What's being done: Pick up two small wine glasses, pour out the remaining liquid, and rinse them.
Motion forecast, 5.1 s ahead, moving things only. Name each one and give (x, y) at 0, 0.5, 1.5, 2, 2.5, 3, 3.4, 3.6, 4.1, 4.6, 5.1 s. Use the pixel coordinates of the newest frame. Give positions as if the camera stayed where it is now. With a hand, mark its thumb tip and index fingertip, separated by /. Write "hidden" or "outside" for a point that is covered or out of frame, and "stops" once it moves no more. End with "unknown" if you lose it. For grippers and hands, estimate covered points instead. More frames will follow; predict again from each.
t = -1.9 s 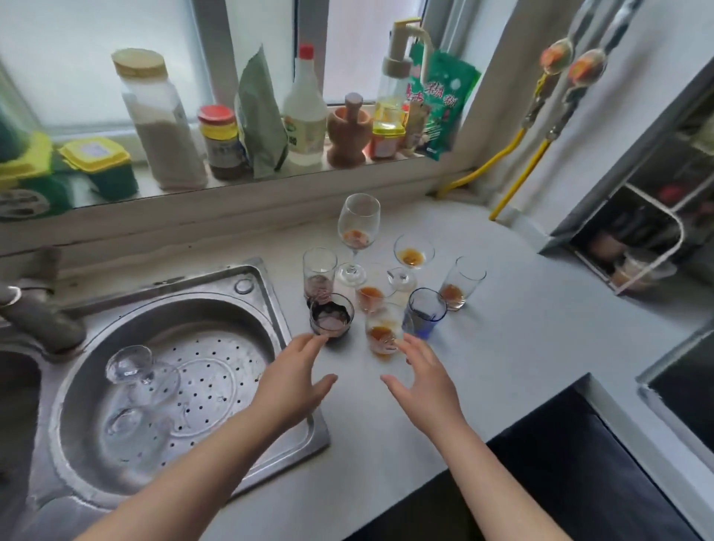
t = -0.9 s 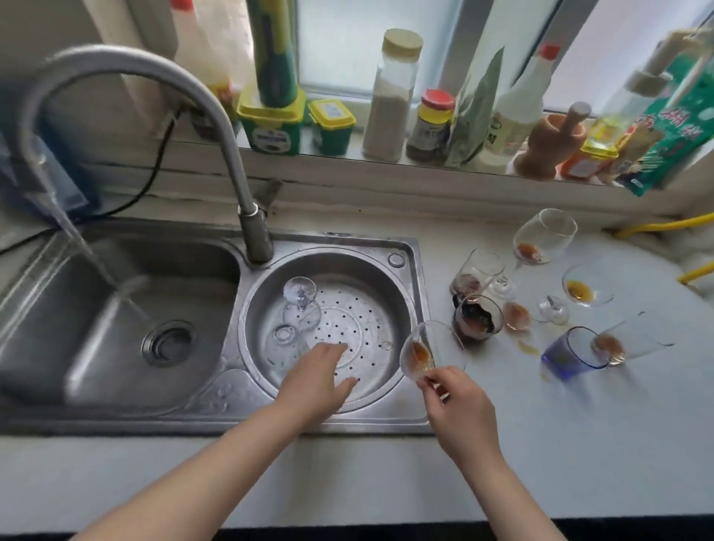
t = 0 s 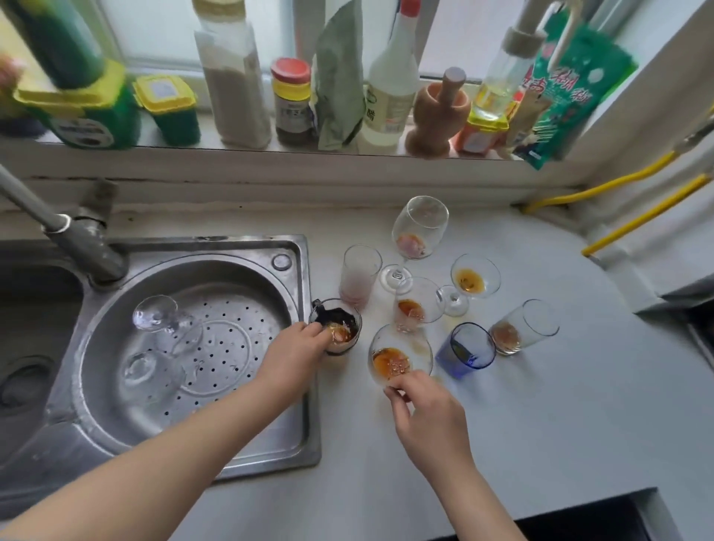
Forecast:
small clear glass tumbler: (399, 356) (110, 354) outside outside outside outside outside outside outside outside outside
small dark glass cup with handle: (337, 327) outside outside outside stops
left hand: (298, 381)/(311, 361) outside outside outside outside outside outside outside outside outside outside
right hand: (392, 391)/(390, 395) (96, 400)/(96, 403) outside outside outside outside outside outside outside outside outside

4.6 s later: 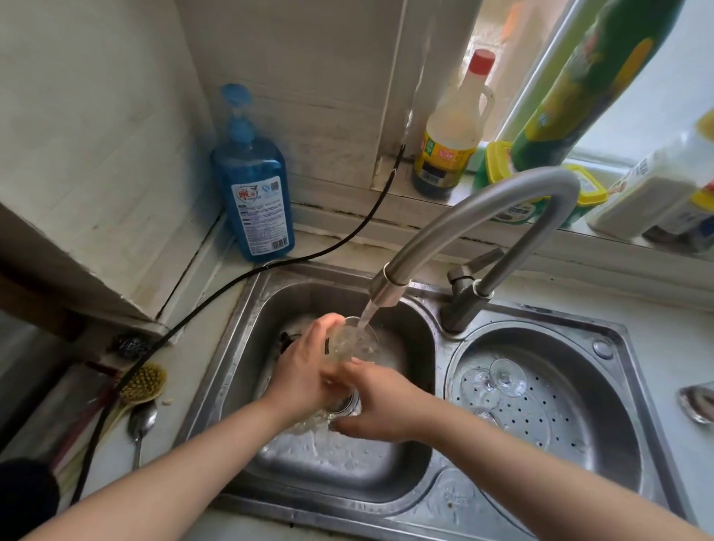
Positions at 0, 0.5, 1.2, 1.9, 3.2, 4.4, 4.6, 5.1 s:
small clear glass tumbler: (348, 351) (345, 359) (353, 352) (348, 367) (339, 354) (352, 339) stops
left hand: (354, 382)/(338, 313) (348, 391)/(334, 325) (345, 374)/(333, 318) (359, 408)/(352, 332) (330, 311)/(339, 342) (365, 376)/(351, 303) stops
right hand: (336, 418)/(318, 373) (341, 411)/(319, 374) (335, 387)/(321, 377) (366, 396)/(358, 395) (330, 321)/(330, 326) (385, 379)/(353, 356) (332, 402)/(315, 341) (357, 399)/(330, 363)

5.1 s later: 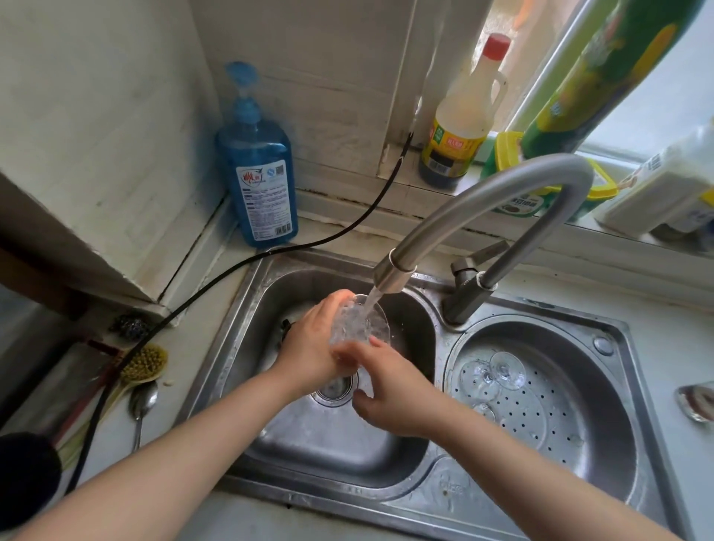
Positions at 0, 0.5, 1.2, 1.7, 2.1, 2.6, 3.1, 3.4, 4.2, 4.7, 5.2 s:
small clear glass tumbler: (358, 327) (354, 343) (350, 327) (363, 351) (347, 335) (356, 338) (364, 341) (361, 340) (354, 340) (370, 327) (351, 344)
left hand: (362, 360)/(350, 292) (377, 391)/(364, 299) (374, 363)/(362, 293) (361, 303)/(364, 331) (336, 296)/(355, 311) (333, 300)/(351, 318) (361, 303)/(373, 316) (370, 304)/(368, 308) (329, 308)/(364, 332) (386, 317)/(381, 307) (329, 315)/(346, 320)
right hand: (357, 386)/(331, 349) (367, 341)/(361, 344) (351, 368)/(348, 351) (366, 300)/(358, 317) (347, 320)/(339, 311) (340, 315)/(342, 320) (380, 302)/(353, 321) (380, 303)/(359, 329) (386, 296)/(370, 321) (388, 325)/(390, 331) (373, 311)/(364, 331)

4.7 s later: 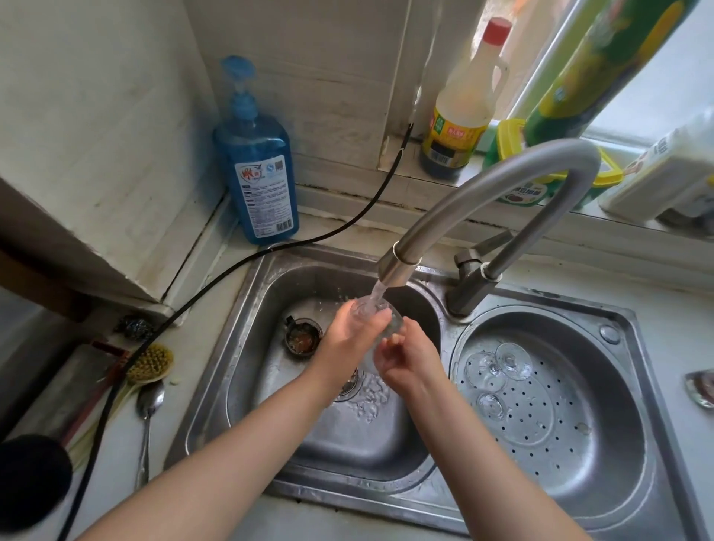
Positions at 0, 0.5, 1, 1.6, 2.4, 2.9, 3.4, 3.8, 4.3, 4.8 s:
small clear glass tumbler: (375, 321) (355, 338) (359, 319) (361, 329) (358, 333) (359, 354) (347, 339) (349, 330) (345, 333) hidden
left hand: (390, 311)/(385, 300) (332, 310)/(350, 314) (368, 344)/(346, 284) (366, 361)/(360, 291) (361, 361)/(349, 298) (370, 359)/(361, 337) (338, 283)/(348, 315) (331, 284)/(340, 319) (345, 295)/(366, 307) (371, 314)/(365, 301)
right hand: (393, 319)/(394, 325) (377, 304)/(368, 325) (327, 359)/(326, 336) (386, 372)/(348, 353) (361, 390)/(342, 364) (365, 348)/(364, 356) (341, 304)/(338, 303) (352, 292)/(342, 308) (365, 295)/(366, 323) (374, 296)/(360, 313)

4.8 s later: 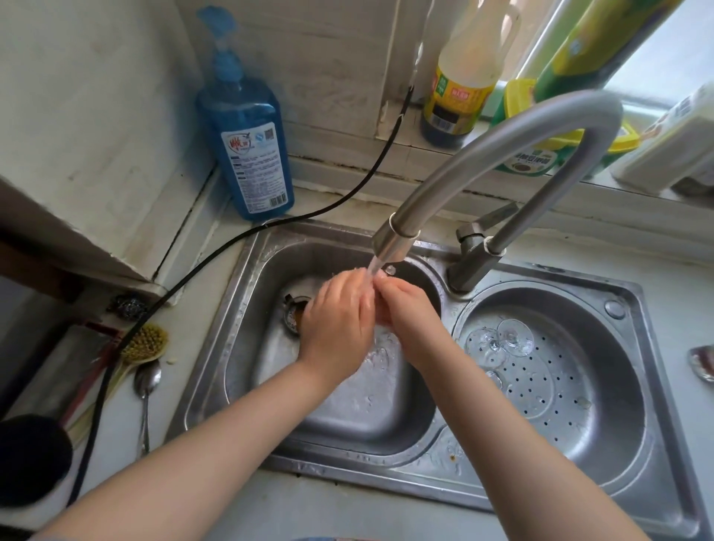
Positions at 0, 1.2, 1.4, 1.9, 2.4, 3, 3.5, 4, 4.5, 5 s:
small clear glass tumbler: hidden (353, 303) (356, 306) (357, 308) (354, 323) (349, 318) (345, 316) (350, 325) (366, 322) (358, 327)
left hand: (369, 292)/(362, 278) (362, 339)/(347, 266) (371, 341)/(354, 270) (366, 340)/(359, 268) (370, 357)/(344, 274) (337, 284)/(343, 297) (338, 289)/(331, 306) (338, 304)/(332, 315) (366, 269)/(351, 302) (351, 270)/(344, 305)
right hand: (372, 273)/(357, 291) (369, 359)/(347, 338) (395, 365)/(367, 331) (375, 353)/(346, 338) (350, 307)/(344, 319) (348, 286)/(336, 285) (339, 294)/(330, 283) (349, 289)/(336, 283) (374, 283)/(348, 310) (370, 275)/(343, 305)

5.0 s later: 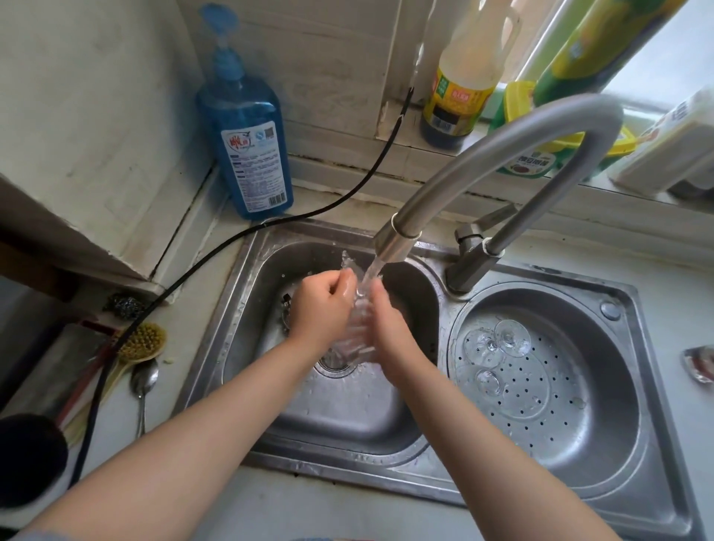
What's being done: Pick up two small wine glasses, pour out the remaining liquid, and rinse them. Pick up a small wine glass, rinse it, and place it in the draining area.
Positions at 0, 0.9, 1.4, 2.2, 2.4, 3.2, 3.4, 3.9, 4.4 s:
small clear glass tumbler: (357, 327) (352, 303) (350, 303) (345, 325) (358, 326) (389, 345) (416, 354) (609, 372) (538, 329)
left hand: (351, 270)/(343, 305) (373, 344)/(345, 274) (362, 342)/(347, 271) (365, 355)/(351, 305) (371, 309)/(369, 306) (360, 302)/(362, 334) (389, 308)/(391, 342) (487, 395)/(469, 342) (465, 381)/(461, 320)
right hand: (369, 275)/(342, 305) (344, 328)/(350, 304) (375, 344)/(336, 309) (375, 340)/(372, 327) (369, 318)/(368, 278) (359, 370)/(393, 314) (386, 380)/(429, 328) (578, 375)/(622, 360) (521, 341)/(540, 312)

